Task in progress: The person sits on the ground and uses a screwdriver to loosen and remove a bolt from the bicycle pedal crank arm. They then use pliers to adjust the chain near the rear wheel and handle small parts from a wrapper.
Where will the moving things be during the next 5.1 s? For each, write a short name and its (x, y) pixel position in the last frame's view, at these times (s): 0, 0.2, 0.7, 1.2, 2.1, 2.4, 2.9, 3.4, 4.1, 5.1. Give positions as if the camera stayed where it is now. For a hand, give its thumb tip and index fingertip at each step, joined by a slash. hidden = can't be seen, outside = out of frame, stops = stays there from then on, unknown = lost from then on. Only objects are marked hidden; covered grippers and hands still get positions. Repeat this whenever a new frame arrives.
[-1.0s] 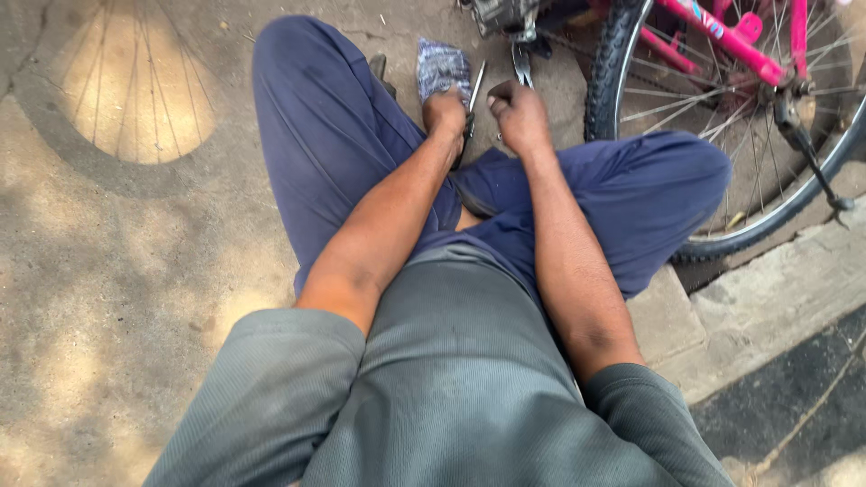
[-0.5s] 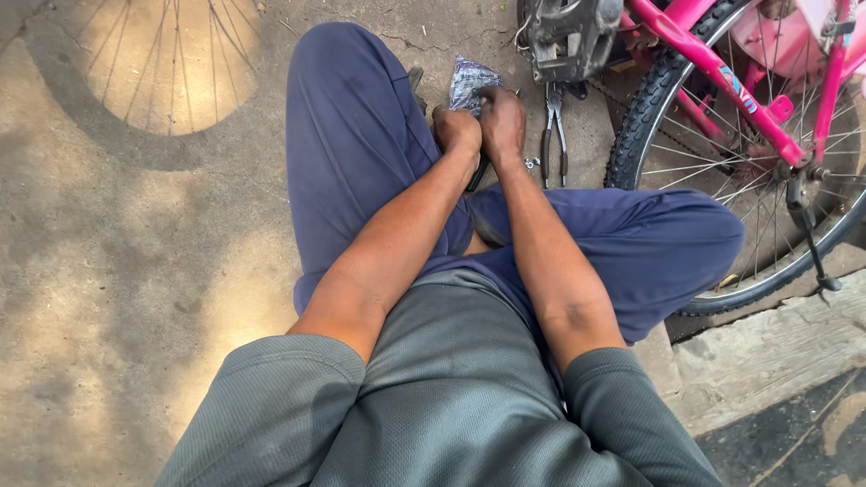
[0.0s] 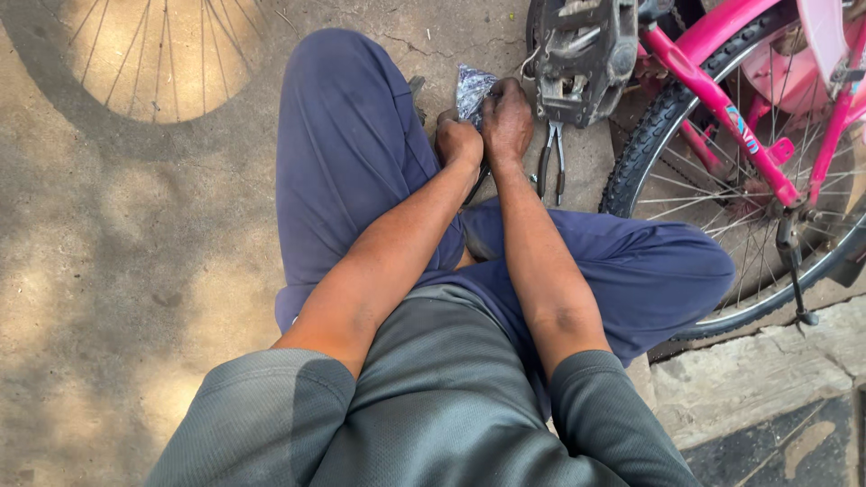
small blue-and-white plastic parts packet: (474, 93) (473, 92) (472, 91) (474, 89) (476, 92) (476, 94) (472, 76) (478, 69) (484, 103) (484, 97)
small silver bolt and nut: hidden hidden hidden hidden hidden hidden hidden hidden (539, 100) (478, 133)
left hand: (462, 121)/(457, 110) (460, 119)/(455, 107) (460, 119)/(454, 108) (462, 117)/(460, 107) (462, 118)/(461, 105) (462, 116)/(461, 110) (464, 95)/(465, 98) (449, 70)/(459, 73) (476, 84)/(483, 89) (461, 76)/(479, 92)
right hand: (489, 94)/(498, 85) (485, 95)/(497, 83) (480, 97)/(492, 94) (485, 95)/(493, 77) (491, 92)/(501, 78) (493, 97)/(495, 83) (470, 93)/(479, 90) (494, 67)/(494, 67) (577, 102)/(548, 74) (478, 129)/(479, 123)

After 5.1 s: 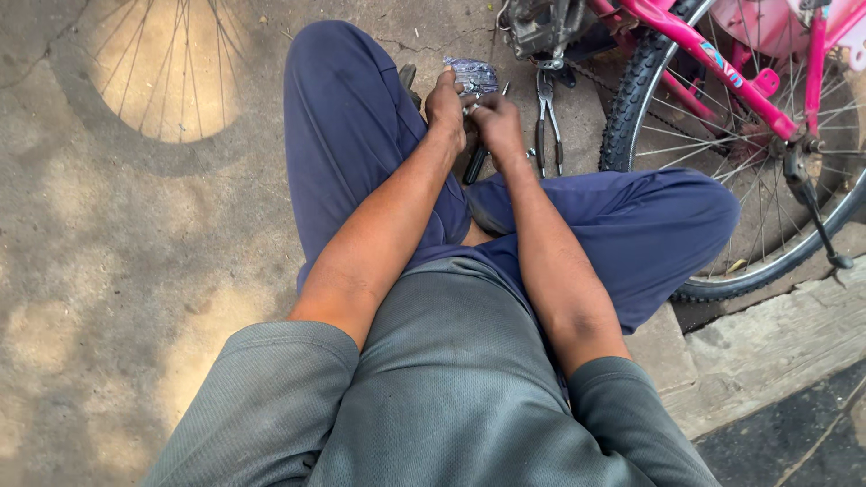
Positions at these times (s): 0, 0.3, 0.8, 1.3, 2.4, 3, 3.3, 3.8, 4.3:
small blue-and-white plastic parts packet: (472, 77) (473, 75) (475, 89) (465, 61) (459, 61) (458, 62) (465, 63) stops
small silver bolt and nut: (471, 108) (482, 91) hidden hidden (508, 71) (500, 65) (498, 70) (500, 73) (496, 81)
left hand: (449, 59)/(467, 76) (447, 61)/(464, 72) (456, 86)/(452, 83) (462, 52)/(450, 67) (509, 56)/(510, 58) (502, 53)/(505, 73) (504, 53)/(499, 73) (495, 59)/(488, 75) (492, 62)/(490, 79)
right hand: (469, 103)/(470, 100) (481, 83)/(482, 72) (493, 91)/(507, 86) (470, 72)/(480, 67) (514, 63)/(511, 55) (508, 59)/(506, 54) (504, 71)/(500, 68) (507, 73)/(508, 66) (500, 77)/(502, 69)

